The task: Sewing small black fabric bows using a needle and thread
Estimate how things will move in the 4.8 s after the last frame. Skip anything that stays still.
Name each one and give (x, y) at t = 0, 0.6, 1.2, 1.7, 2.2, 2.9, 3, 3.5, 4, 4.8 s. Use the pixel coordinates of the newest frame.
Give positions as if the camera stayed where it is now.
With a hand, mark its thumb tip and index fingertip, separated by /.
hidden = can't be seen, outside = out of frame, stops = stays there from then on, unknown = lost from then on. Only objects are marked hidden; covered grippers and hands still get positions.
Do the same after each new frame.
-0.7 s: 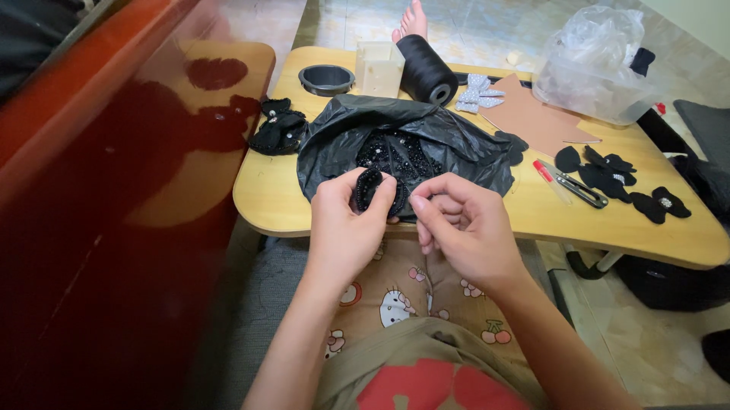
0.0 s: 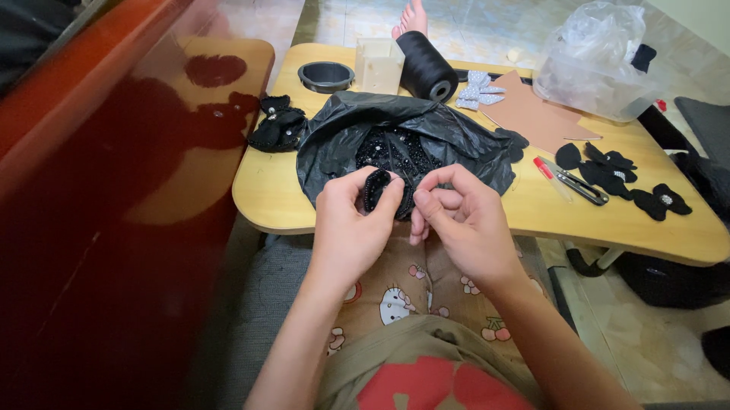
black fabric bow with rhinestone: (376, 189) (402, 211) (398, 228) (397, 213) (422, 187) (427, 185) (427, 186) (419, 193) (420, 192) (390, 192)
sewing needle with black thread: (408, 190) (436, 192) (554, 121) (410, 214) (433, 185) (440, 181) (438, 181) (429, 189) (429, 188) (502, 151)
left hand: (391, 186)/(400, 190) (408, 208)/(413, 221) (401, 231)/(399, 229) (401, 225)/(398, 179) (392, 175)/(402, 186) (395, 175)/(413, 204) (408, 181)/(420, 203) (425, 212)/(427, 223) (440, 229)/(430, 224) (404, 213)/(405, 224)
right hand: (420, 191)/(417, 188) (471, 162)/(468, 164) (556, 120)/(551, 126) (420, 224)/(416, 224) (436, 192)/(432, 192) (439, 185)/(435, 183) (438, 187)/(433, 185) (433, 192)/(432, 195) (436, 194)/(431, 198) (511, 150)/(494, 156)

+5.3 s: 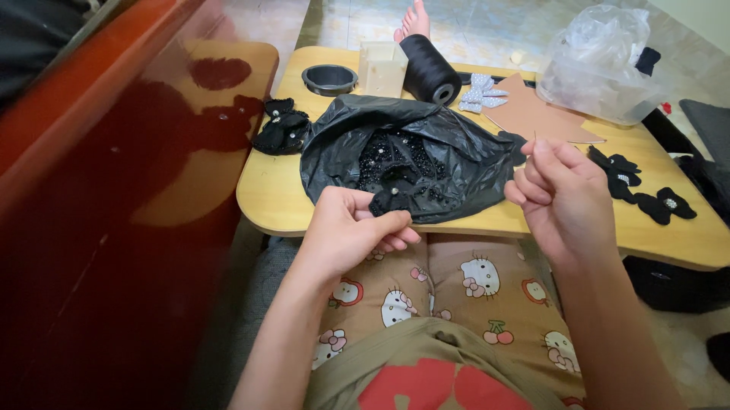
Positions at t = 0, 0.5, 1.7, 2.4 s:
black fabric bow with rhinestone: (394, 197) (347, 178) (304, 130) (305, 130)
sewing needle with black thread: (535, 138) (466, 149) (413, 165) (412, 162)
left hand: (402, 219)/(406, 227) (358, 198)/(358, 209) (322, 151)/(317, 160) (317, 153)/(315, 161)
right hand: (541, 146)/(530, 150) (479, 153)/(469, 148) (430, 173)/(425, 167) (428, 167)/(426, 169)

